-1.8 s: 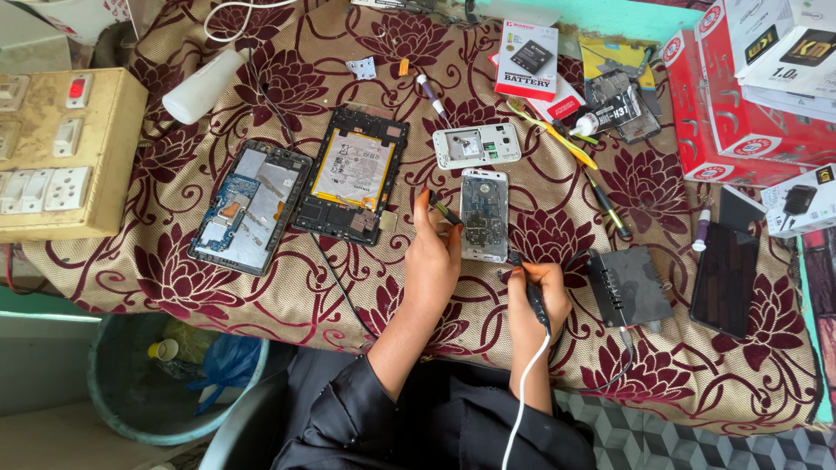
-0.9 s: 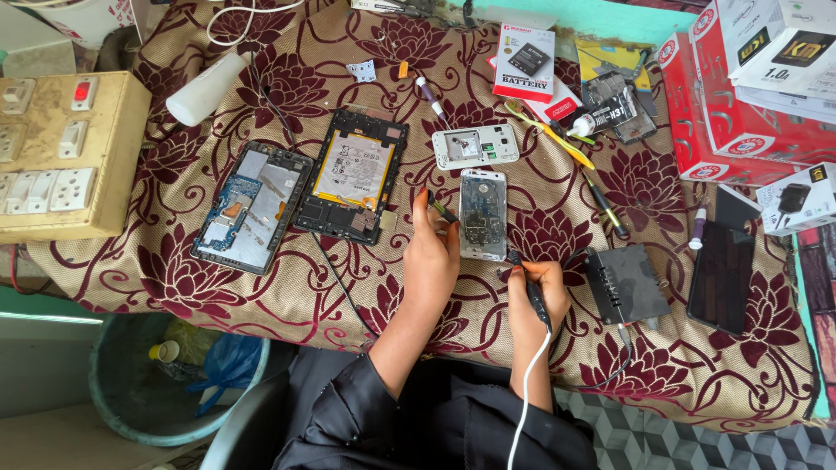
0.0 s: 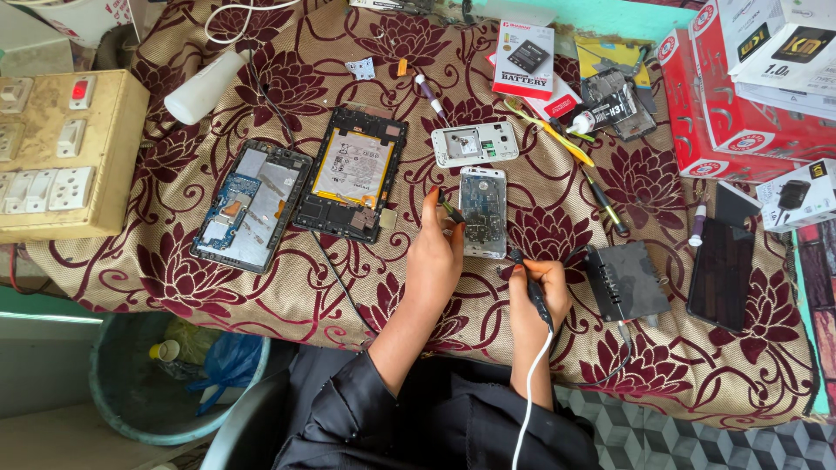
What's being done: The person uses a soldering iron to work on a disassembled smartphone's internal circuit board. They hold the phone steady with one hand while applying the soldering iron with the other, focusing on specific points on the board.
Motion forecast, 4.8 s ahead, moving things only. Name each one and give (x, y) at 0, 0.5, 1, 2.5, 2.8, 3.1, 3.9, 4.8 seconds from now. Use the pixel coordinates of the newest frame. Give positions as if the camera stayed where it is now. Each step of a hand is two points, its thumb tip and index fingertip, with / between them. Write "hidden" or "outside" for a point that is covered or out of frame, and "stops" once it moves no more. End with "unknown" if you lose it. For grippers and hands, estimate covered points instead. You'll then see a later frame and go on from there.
black soldering iron with white cord: (533, 291) (528, 292) (513, 295) stops

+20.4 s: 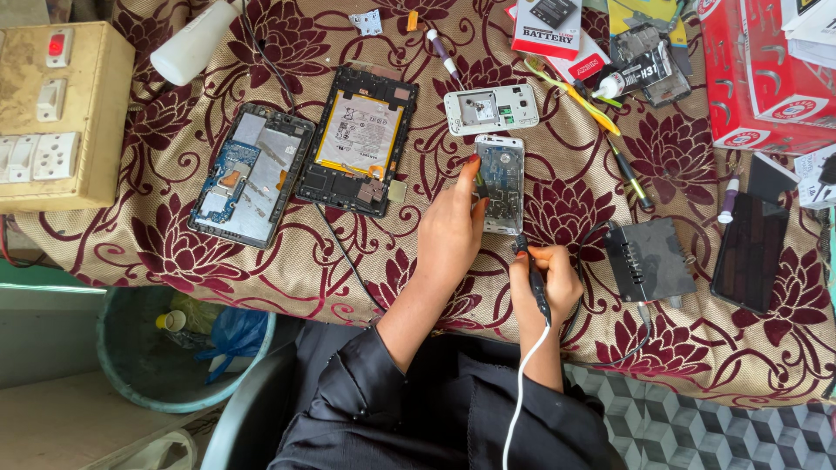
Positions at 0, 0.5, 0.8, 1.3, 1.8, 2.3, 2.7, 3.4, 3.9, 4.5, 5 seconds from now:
black soldering iron with white cord: (536, 278) (543, 284) (542, 286) (531, 286) (502, 290) (510, 288) (510, 287) (512, 288) (517, 284) stops
right hand: (523, 253)/(531, 255) (530, 257)/(535, 258) (528, 260)/(533, 260) (522, 260)/(529, 262) (501, 265)/(509, 268) (506, 262)/(514, 262) (506, 262)/(517, 263) (508, 262)/(517, 262) stops

